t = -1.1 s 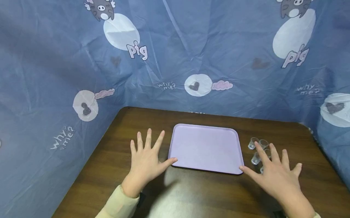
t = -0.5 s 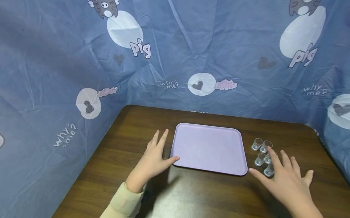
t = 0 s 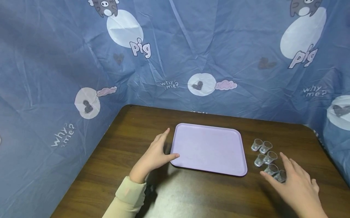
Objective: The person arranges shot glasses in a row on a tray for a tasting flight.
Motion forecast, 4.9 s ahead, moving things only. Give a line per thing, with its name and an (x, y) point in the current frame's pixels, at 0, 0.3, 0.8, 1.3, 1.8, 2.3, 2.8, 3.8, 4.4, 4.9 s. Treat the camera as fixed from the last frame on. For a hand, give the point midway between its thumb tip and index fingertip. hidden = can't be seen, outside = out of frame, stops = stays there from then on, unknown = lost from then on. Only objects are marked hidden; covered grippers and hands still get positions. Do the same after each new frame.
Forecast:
clear shot glass: (281, 176) (281, 176) (281, 176) (282, 177) (282, 177) (282, 176) (289, 173) (270, 155) (240, 149) (217, 146)
left hand: (172, 140) (173, 140) (174, 144) (174, 148) stops
right hand: (265, 159) (270, 162) (272, 171) (273, 172) (275, 172) (276, 173) (282, 170) (263, 154) (234, 148) (212, 145)

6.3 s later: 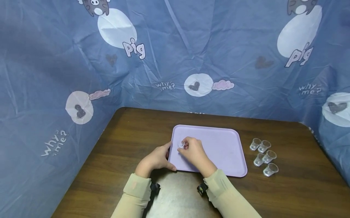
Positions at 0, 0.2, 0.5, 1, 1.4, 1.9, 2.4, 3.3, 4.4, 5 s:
right hand: (178, 145) (178, 145) (178, 146) (183, 144) (193, 141) (207, 140) (228, 142) (258, 150) (265, 166) (264, 167)

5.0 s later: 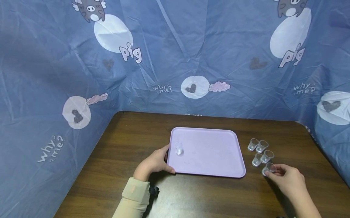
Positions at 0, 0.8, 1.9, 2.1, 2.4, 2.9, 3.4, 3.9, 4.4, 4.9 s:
clear shot glass: (269, 170) (269, 166) (262, 160) (258, 158) (249, 157) (236, 155) (227, 152) (215, 150) (205, 150) (199, 149)
right hand: (262, 167) (262, 164) (255, 158) (251, 157) (243, 155) (231, 154) (221, 151) (210, 149) (201, 150) (196, 148)

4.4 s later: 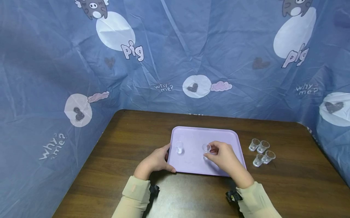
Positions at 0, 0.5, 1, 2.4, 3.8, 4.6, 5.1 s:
clear shot glass: (207, 150) (201, 149) (195, 147) (192, 148) stops
right hand: (203, 149) (198, 148) (192, 147) (189, 147) (204, 142) (221, 140) (232, 141)

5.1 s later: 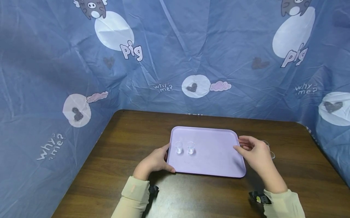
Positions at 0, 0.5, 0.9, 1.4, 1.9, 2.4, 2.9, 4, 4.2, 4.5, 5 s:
right hand: (231, 141) (239, 143) (244, 145) (250, 149) (254, 151) (263, 151) (268, 153) (263, 155) (263, 155) (266, 154) (266, 149)

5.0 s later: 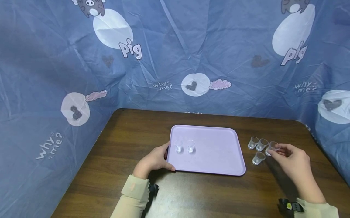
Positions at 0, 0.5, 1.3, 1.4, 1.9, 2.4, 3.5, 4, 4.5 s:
clear shot glass: (272, 148) (263, 145) (237, 144) (234, 144) (223, 145) (212, 146) (203, 147) stops
right hand: (265, 147) (256, 143) (231, 144) (229, 143) (218, 144) (208, 145) (200, 146) (200, 146) (204, 144)

